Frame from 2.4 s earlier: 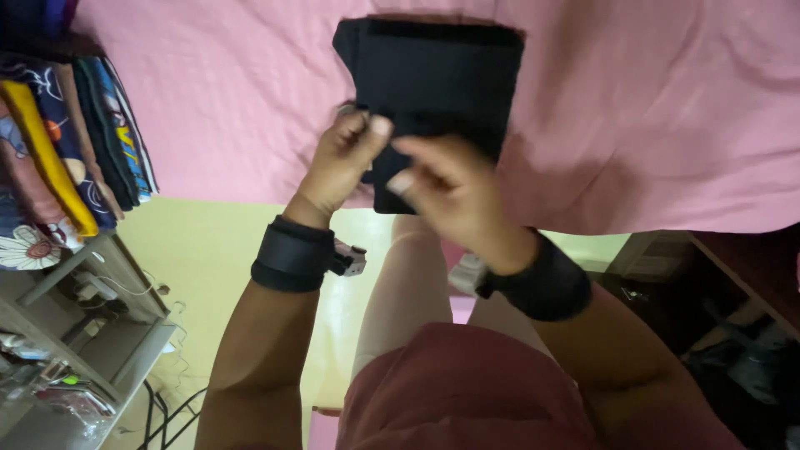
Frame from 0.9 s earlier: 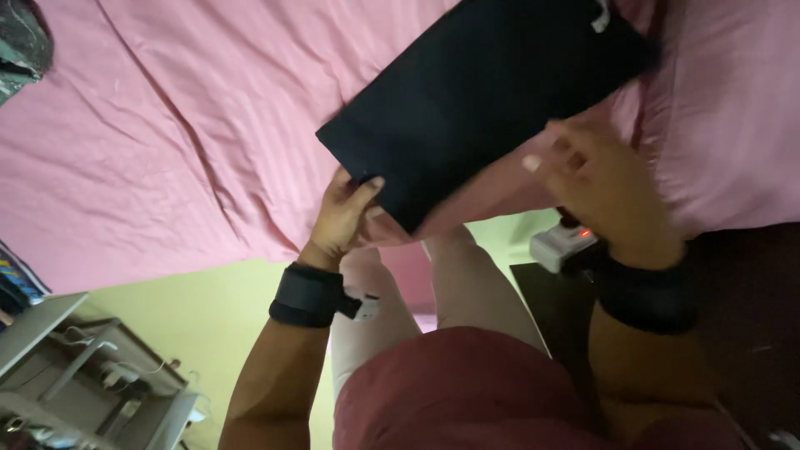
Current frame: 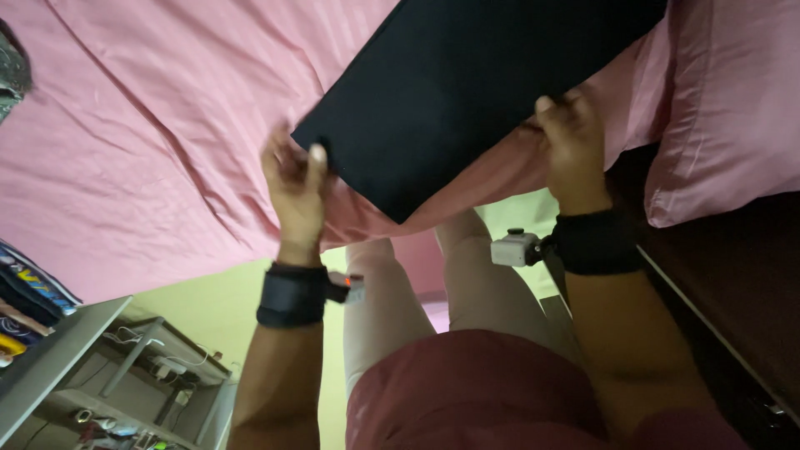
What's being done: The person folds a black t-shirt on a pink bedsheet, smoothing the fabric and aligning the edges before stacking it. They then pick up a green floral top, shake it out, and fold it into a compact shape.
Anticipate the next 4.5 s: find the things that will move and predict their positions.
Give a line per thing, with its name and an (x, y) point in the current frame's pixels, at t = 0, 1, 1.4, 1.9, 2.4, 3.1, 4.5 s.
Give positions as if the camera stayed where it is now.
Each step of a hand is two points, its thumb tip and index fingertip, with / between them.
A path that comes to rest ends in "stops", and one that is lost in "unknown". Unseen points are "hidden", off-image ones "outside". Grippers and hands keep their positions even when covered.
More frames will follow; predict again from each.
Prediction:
black t-shirt: (475, 75) (485, 80) (487, 85) (494, 84) (516, 84) (546, 84) (507, 88)
left hand: (317, 150)/(288, 128) (330, 131)/(325, 137) (332, 125)/(322, 139) (311, 128)/(324, 137) (244, 156)/(205, 169) (305, 229)/(306, 226) (326, 186)/(337, 182)
right hand: (539, 105)/(543, 88) (588, 77)/(594, 76) (589, 76)/(585, 84) (432, 195)/(427, 180) (432, 207)/(431, 206) (456, 200)/(443, 199) (402, 193)/(401, 185)

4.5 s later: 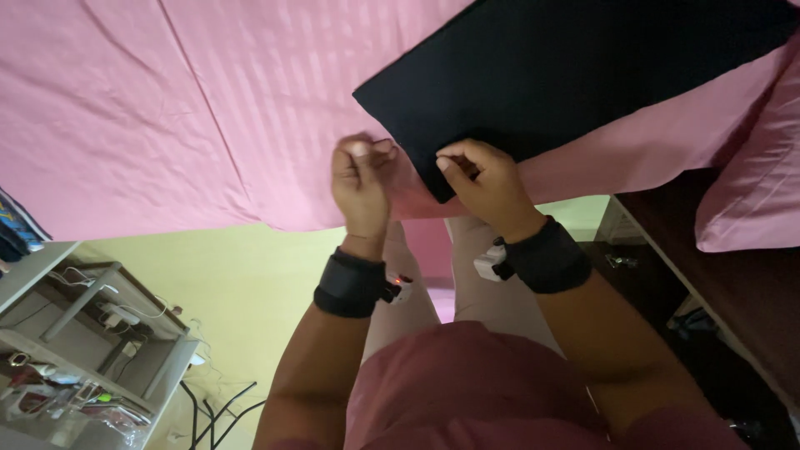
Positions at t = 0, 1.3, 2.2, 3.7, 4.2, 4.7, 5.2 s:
black t-shirt: (575, 69) (565, 71) (577, 69) (598, 45) outside (521, 39) (526, 20)
left hand: (360, 144)/(371, 142) (411, 144)/(400, 136) (389, 156)/(384, 162) outside/(503, 5) outside (440, 121)/(435, 122) (446, 42)/(441, 34)
right hand: (441, 165)/(441, 156) (444, 162)/(446, 151) (472, 162)/(471, 151) (593, 139)/(580, 141) outside (563, 128)/(568, 135) (599, 51)/(593, 48)

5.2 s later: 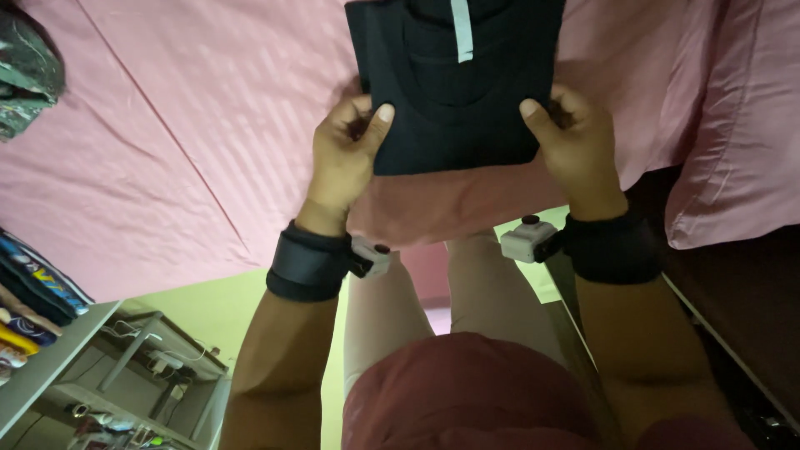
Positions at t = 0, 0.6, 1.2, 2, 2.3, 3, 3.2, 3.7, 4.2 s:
black t-shirt: (455, 85) (440, 83) (434, 89) (438, 86) (436, 84) (443, 69) (445, 70) (440, 81) (433, 100)
left hand: (387, 114)/(384, 106) (363, 83)/(368, 86) (363, 107)/(365, 127) (391, 90)/(382, 49) (383, 53)/(368, 9) (430, 134)/(435, 128) (422, 129)/(426, 129) (360, 141)/(357, 136) (369, 149)/(359, 168)
right hand: (525, 103)/(524, 98) (513, 65)/(510, 74) (506, 90)/(521, 123) (485, 104)/(503, 33) (496, 81)/(497, 19) (441, 137)/(437, 134) (458, 119)/(451, 116) (522, 131)/(518, 120) (512, 170)/(513, 141)

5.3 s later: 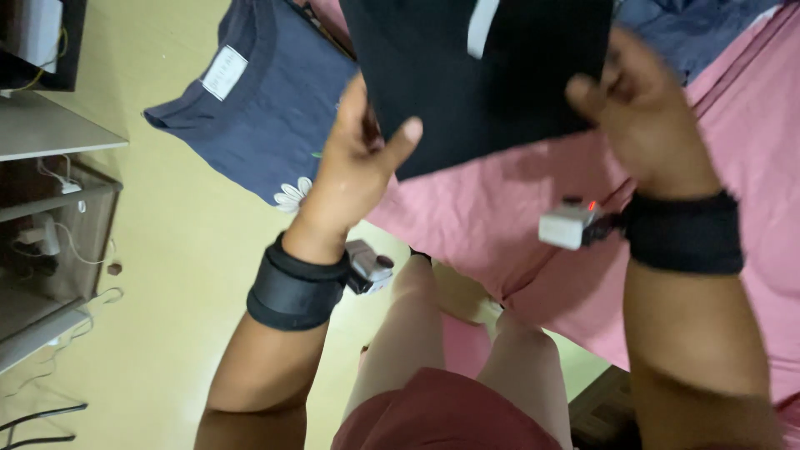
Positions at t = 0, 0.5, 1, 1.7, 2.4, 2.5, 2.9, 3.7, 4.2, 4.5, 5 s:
black t-shirt: (475, 69) outside outside outside outside outside outside stops
left hand: (418, 134)/(391, 66) (366, 43)/outside (357, 38)/outside (337, 16)/outside (355, 5)/outside (347, 9)/outside (312, 63)/(316, 23) (436, 148)/(441, 134) (477, 152)/(480, 143) (521, 115)/(528, 79) (528, 78)/(529, 30)
right hand: (566, 88)/(569, 33) outside outside outside outside outside outside (595, 60)/(606, 54) (640, 87)/(686, 33) (670, 117)/(722, 64) (613, 163)/(642, 114)

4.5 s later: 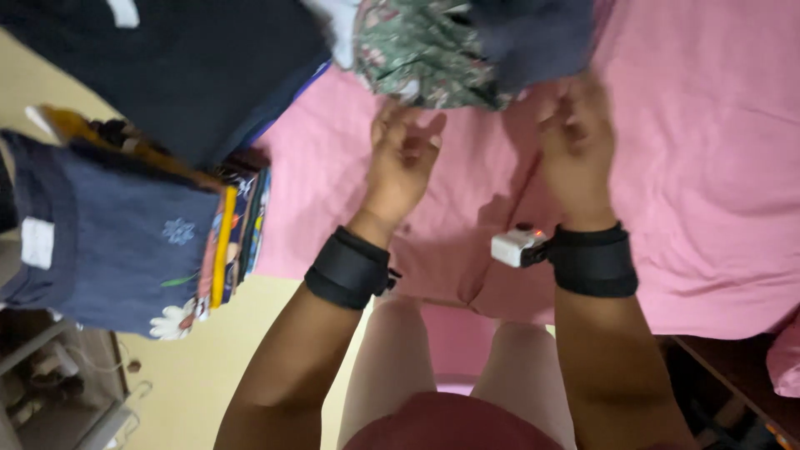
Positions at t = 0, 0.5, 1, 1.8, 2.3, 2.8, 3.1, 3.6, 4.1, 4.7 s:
green floral top: (419, 53) (419, 53) (430, 104) outside outside outside (651, 233) (631, 201) (660, 186) (616, 183)
left hand: (431, 143)/(427, 112) (427, 109)/(413, 70) (451, 220)/(457, 199) outside unknown
right hand: (553, 116)/(576, 65) (519, 167)/(528, 121) (563, 175)/(559, 149) outside outside (750, 325)/(753, 300) (632, 307)/(629, 292) (673, 210)/(712, 203) (688, 226)/(702, 211) (642, 246)/(660, 205)

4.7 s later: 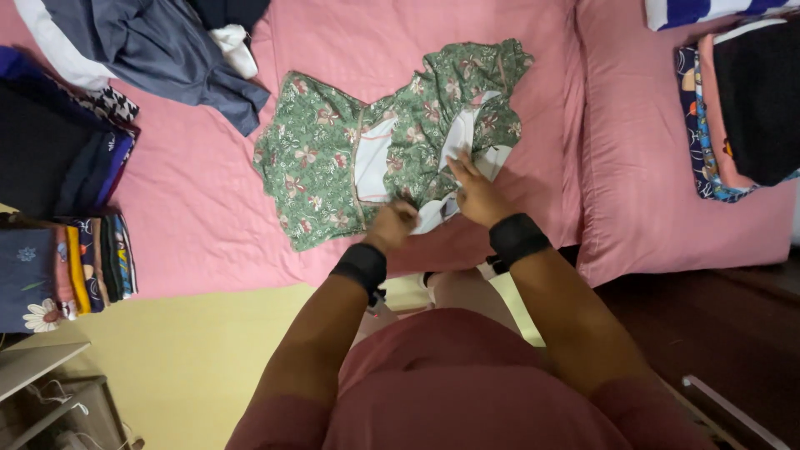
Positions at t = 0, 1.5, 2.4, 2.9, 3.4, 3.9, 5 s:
green floral top: (390, 150) (390, 164) (434, 230) (438, 265) (400, 265) (394, 241) (385, 236)
left hand: (420, 219)/(416, 218) (414, 257)/(419, 257) (311, 279)/(263, 246) (150, 274)/(87, 296) (194, 212)/(135, 215) (283, 219)/(265, 238) (257, 231)/(237, 239)
right hand: (456, 191)/(447, 157) (484, 168)/(484, 150) (606, 148)/(599, 131) (792, 171)/(785, 187) (675, 183)/(658, 161) (520, 203)/(507, 194) (503, 209)/(504, 204)

